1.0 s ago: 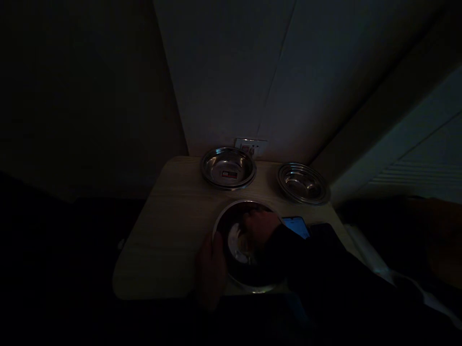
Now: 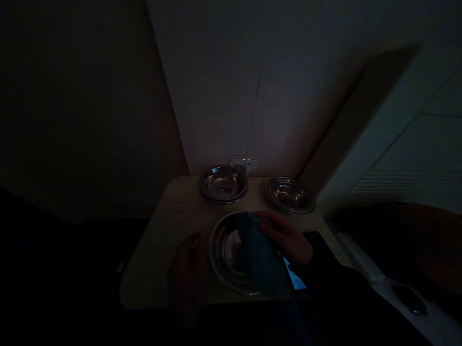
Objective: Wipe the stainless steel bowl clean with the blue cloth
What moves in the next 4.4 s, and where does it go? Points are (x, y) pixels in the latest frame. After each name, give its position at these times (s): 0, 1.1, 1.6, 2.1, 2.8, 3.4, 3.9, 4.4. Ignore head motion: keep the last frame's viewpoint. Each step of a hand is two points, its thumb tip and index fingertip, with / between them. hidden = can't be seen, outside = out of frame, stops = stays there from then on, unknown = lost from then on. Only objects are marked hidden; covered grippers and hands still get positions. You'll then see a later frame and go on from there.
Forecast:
blue cloth: (261, 256) (269, 333) (266, 325) (275, 318) (266, 270) (243, 253) (233, 243) (230, 241)
left hand: (205, 238)/(202, 233) (254, 292)/(239, 264) (262, 314)/(248, 290) (232, 267)/(230, 267) (212, 241)/(210, 237) (211, 232)/(214, 229) (212, 234)/(216, 231) (213, 235)/(216, 235)
right hand: (259, 224)/(252, 216) (288, 297)/(268, 280) (282, 333)/(271, 296) (286, 316)/(275, 293) (264, 244)/(255, 239) (244, 256)/(236, 251) (235, 234)/(231, 231) (233, 235)/(229, 236)

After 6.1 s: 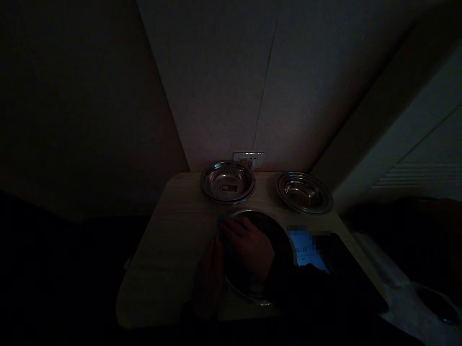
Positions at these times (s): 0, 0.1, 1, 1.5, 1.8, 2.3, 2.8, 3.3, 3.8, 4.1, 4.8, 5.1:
blue cloth: (231, 242) (234, 240) (224, 245) (221, 260) (228, 285) (243, 280) (243, 268) (237, 262) (241, 272) (245, 276) (252, 274) (252, 280)
stainless steel bowl with round sticker: (256, 256) (256, 254) (253, 252) (248, 250) (250, 253) (247, 245) (246, 251) (247, 248) (251, 256) (254, 259) (258, 262) (259, 262)
left hand: (219, 251)/(221, 243) (222, 250)/(222, 241) (211, 252)/(214, 241) (206, 246)/(212, 245) (214, 248)/(217, 244) (212, 251)/(212, 244) (211, 248)/(209, 240) (215, 250)/(214, 244) (219, 249)/(217, 248) (223, 246)/(222, 236) (222, 250)/(227, 245) (222, 249)/(226, 244)
right hand: (229, 239)/(218, 225) (239, 226)/(229, 212) (222, 251)/(208, 242) (221, 269)/(208, 262) (224, 281)/(213, 281) (236, 292)/(226, 284) (238, 277)/(236, 280) (236, 260)/(230, 252) (241, 271)/(235, 268) (247, 271)/(241, 270) (249, 256)/(242, 254) (247, 261)/(241, 261)

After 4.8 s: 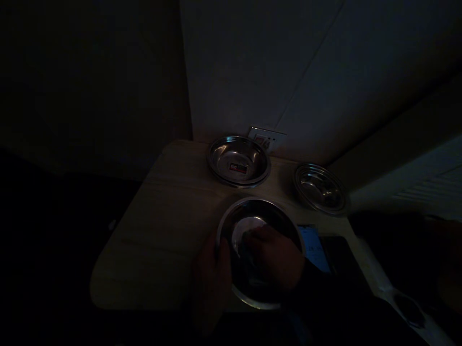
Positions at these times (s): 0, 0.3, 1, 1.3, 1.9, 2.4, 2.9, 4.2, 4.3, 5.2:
blue cloth: (253, 265) (252, 272) (257, 260) (258, 255) (259, 255) (255, 266) (263, 271) (256, 260) (255, 271) (254, 264)
stainless steel bowl with round sticker: (260, 253) (261, 254) (261, 251) (262, 251) (262, 251) (262, 253) (269, 262) (269, 258) stops
left hand: (225, 237)/(229, 231) (225, 235)/(229, 229) (226, 235)/(231, 228) (227, 236)/(232, 227) (229, 237)/(233, 227) (227, 237)/(231, 230) (230, 235)/(233, 231) (229, 232)/(238, 238) (229, 232)/(237, 240) (230, 234)/(237, 235)
right hand: (252, 246)/(243, 242) (249, 252)/(241, 249) (254, 245)/(247, 242) (256, 245)/(248, 243) (256, 246)/(250, 242) (256, 257)/(248, 254) (261, 266)/(254, 263) (251, 249)/(245, 246) (251, 261)/(246, 260) (244, 245)/(240, 245)

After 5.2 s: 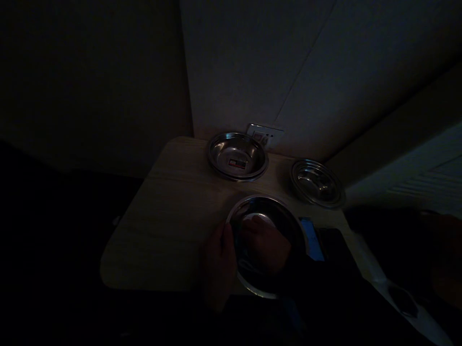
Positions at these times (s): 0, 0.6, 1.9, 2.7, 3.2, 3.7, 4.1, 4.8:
blue cloth: (251, 254) (250, 237) (252, 255) (246, 250) (248, 255) (250, 259) (248, 257) (244, 250)
left hand: (229, 224)/(235, 226) (229, 225)/(236, 226) (224, 222)/(229, 214) (227, 223)/(234, 225) (227, 224)/(234, 233) (226, 226)/(231, 229) (222, 235)/(221, 230) (229, 219)/(233, 216)
right hand: (242, 235)/(238, 236) (249, 217)/(246, 217) (253, 246)/(244, 240) (241, 238)/(240, 240) (242, 244)/(238, 241) (242, 253)/(242, 254) (244, 246)/(243, 248) (239, 236)/(238, 238)

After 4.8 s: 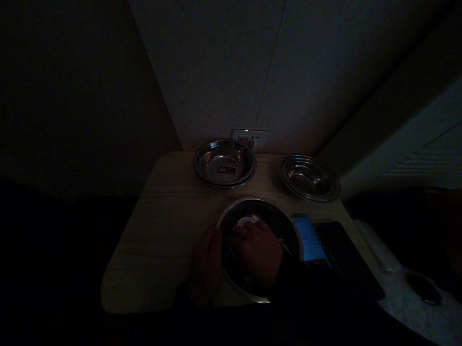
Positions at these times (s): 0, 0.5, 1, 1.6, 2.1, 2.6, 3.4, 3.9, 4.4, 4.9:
blue cloth: (241, 258) (241, 255) (246, 258) (243, 252) (235, 238) (238, 257) (233, 240) (237, 256) (266, 227) (287, 246)
stainless steel bowl with round sticker: (259, 249) (258, 245) (259, 242) (257, 239) (257, 236) (259, 241) (254, 233) (260, 242) (257, 237) (256, 238)
right hand: (234, 244)/(235, 246) (235, 249)/(235, 250) (236, 248)/(239, 250) (232, 239)/(233, 241) (230, 221)/(225, 222) (225, 228)/(220, 230) (228, 220)/(224, 220) (224, 233)/(221, 235) (261, 203)/(261, 204) (287, 238)/(280, 234)

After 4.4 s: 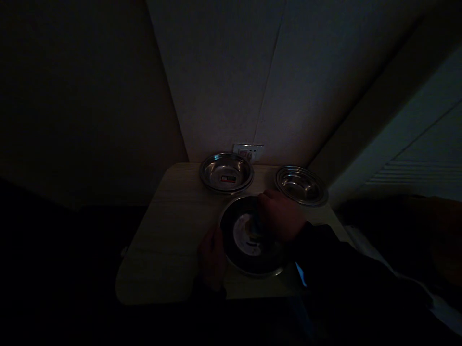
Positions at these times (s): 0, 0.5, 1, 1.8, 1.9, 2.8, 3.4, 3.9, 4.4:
blue cloth: (263, 227) (281, 243) (263, 259) (260, 259) (259, 257) (261, 264) (256, 250) (255, 264) (250, 256)
stainless steel bowl with round sticker: (255, 236) (254, 237) (261, 249) (262, 248) (262, 247) (266, 251) (261, 242) (263, 247) (262, 246)
left hand: (220, 226)/(226, 229) (221, 229)/(223, 226) (228, 230)/(230, 223) (231, 231)/(238, 241) (229, 230)/(237, 238) (231, 231)/(238, 236) (229, 230)/(236, 235) (228, 229)/(235, 234) (228, 231)/(235, 238)
right hand: (258, 206)/(258, 207) (281, 235)/(275, 233) (259, 252)/(253, 249) (251, 246)/(251, 246) (251, 245)/(251, 246) (250, 248)/(250, 250) (248, 235)/(247, 234) (242, 245)/(239, 243) (240, 242)/(241, 243)

